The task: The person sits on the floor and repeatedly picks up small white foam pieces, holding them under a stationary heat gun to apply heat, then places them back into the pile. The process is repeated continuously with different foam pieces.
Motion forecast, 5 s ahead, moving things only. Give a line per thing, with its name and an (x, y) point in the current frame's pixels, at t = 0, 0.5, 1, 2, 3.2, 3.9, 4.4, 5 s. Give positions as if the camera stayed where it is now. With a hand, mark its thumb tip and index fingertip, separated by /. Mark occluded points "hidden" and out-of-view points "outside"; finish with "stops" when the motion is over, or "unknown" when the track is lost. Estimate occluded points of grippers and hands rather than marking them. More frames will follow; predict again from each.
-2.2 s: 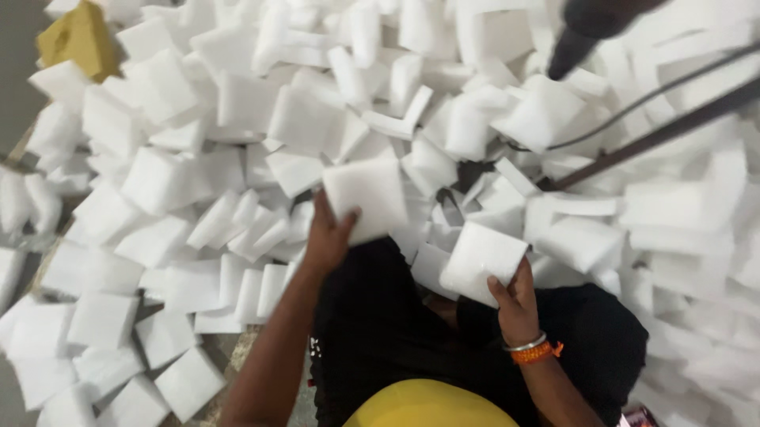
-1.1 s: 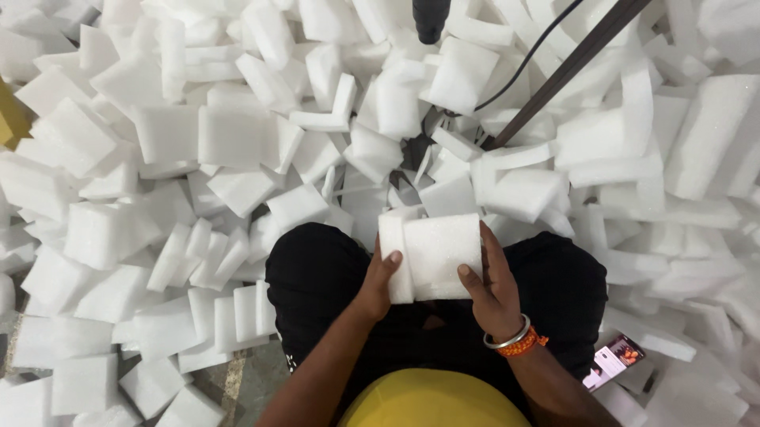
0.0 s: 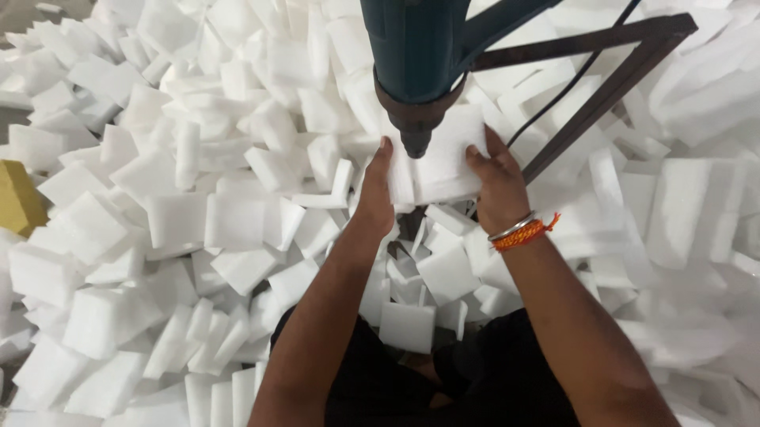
flat white foam square: (399, 168) (393, 184) (394, 263) (408, 249) (396, 217) (403, 289) (403, 243) (370, 135)
L-shaped white foam piece: (451, 152) (441, 174) (434, 254) (448, 245) (438, 211) (443, 274) (439, 235) (441, 138)
left hand: (382, 146)/(399, 137) (377, 162)/(391, 146) (385, 250)/(382, 221) (402, 250)/(400, 224) (395, 219)/(384, 185) (419, 329)/(387, 266) (422, 289)/(386, 232) (380, 153)/(387, 142)
right hand: (468, 152)/(468, 123) (454, 173)/(471, 138) (444, 255)/(460, 220) (470, 242)/(476, 213) (457, 206)/(468, 175) (478, 263)/(460, 251) (450, 249)/(460, 224) (462, 140)/(471, 112)

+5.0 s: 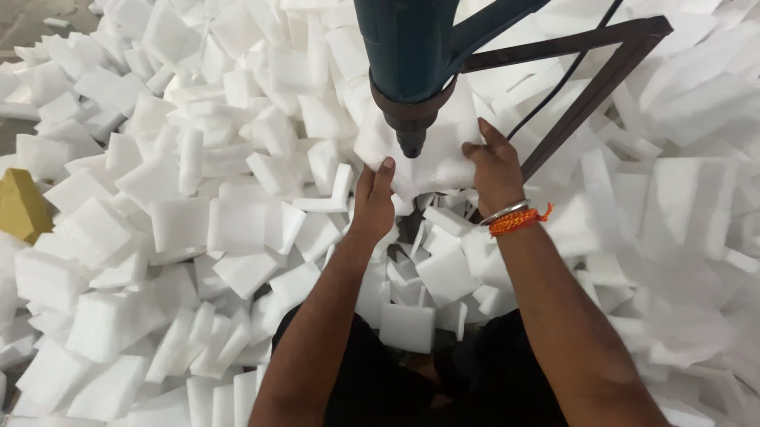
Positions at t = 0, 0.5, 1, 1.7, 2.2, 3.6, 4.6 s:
flat white foam square: (379, 145) (372, 203) (289, 308) hidden hidden hidden hidden
L-shaped white foam piece: (446, 148) (419, 197) (335, 306) hidden hidden hidden hidden
flat white foam square: (297, 285) (297, 285) (297, 285) (297, 285) (309, 307) (390, 312) (398, 356)
L-shaped white foam piece: (446, 276) (446, 276) (446, 276) (446, 276) (446, 276) (502, 325) (443, 345)
left hand: (389, 162)/(395, 152) (388, 231)/(383, 210) (283, 318)/(276, 308) (164, 404)/(154, 394) (299, 311)/(254, 314) (382, 322)/(364, 296) (395, 364)/(384, 332)
right hand: (467, 149)/(475, 123) (435, 210)/(455, 184) (419, 304)/(414, 287) (442, 318)/(436, 313) (446, 346)/(445, 334) (516, 343)/(531, 294) (460, 369)/(475, 309)

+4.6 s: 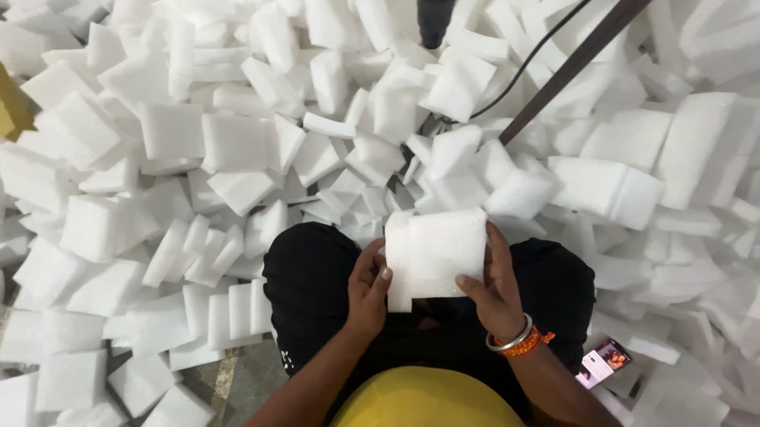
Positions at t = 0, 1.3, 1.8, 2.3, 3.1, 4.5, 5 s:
flat white foam square: (399, 261) (399, 222) (402, 85) (408, 78) (406, 207) (411, 236) (405, 215)
L-shaped white foam piece: (448, 253) (448, 208) (462, 85) (472, 72) (463, 209) (479, 253) (459, 220)
left hand: (394, 269)/(384, 239) (392, 220)/(390, 198) (375, 65)/(416, 61) (378, 56)/(415, 58) (393, 183)/(390, 154) (413, 227)/(395, 186) (405, 207)/(382, 173)
right hand: (461, 277)/(484, 221) (463, 230)/(480, 195) (486, 81)/(483, 56) (485, 69)/(500, 34) (460, 195)/(490, 156) (450, 235)/(497, 151) (454, 206)/(479, 177)

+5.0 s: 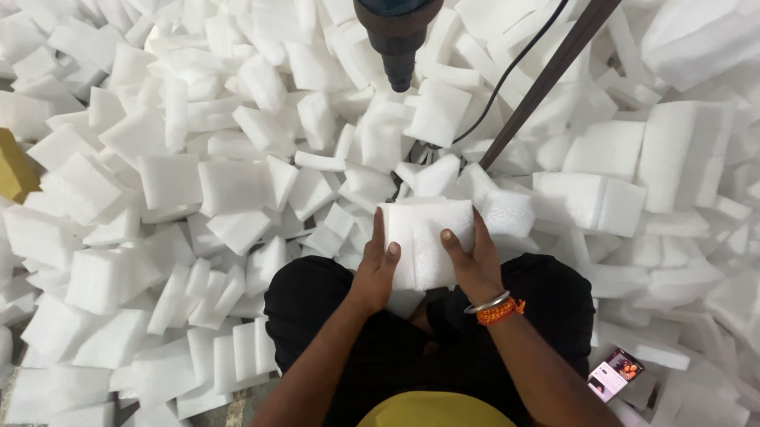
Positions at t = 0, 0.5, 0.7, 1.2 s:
flat white foam square: (398, 247) (392, 195) (387, 147) (386, 105)
L-shaped white foam piece: (442, 243) (434, 192) (433, 143) (436, 102)
left hand: (397, 240)/(375, 212) (385, 183)/(385, 165) (376, 133)/(380, 114) (370, 70)/(375, 53)
right hand: (443, 234)/(464, 205) (456, 173)/(452, 157) (458, 122)/(457, 106) (466, 46)/(456, 42)

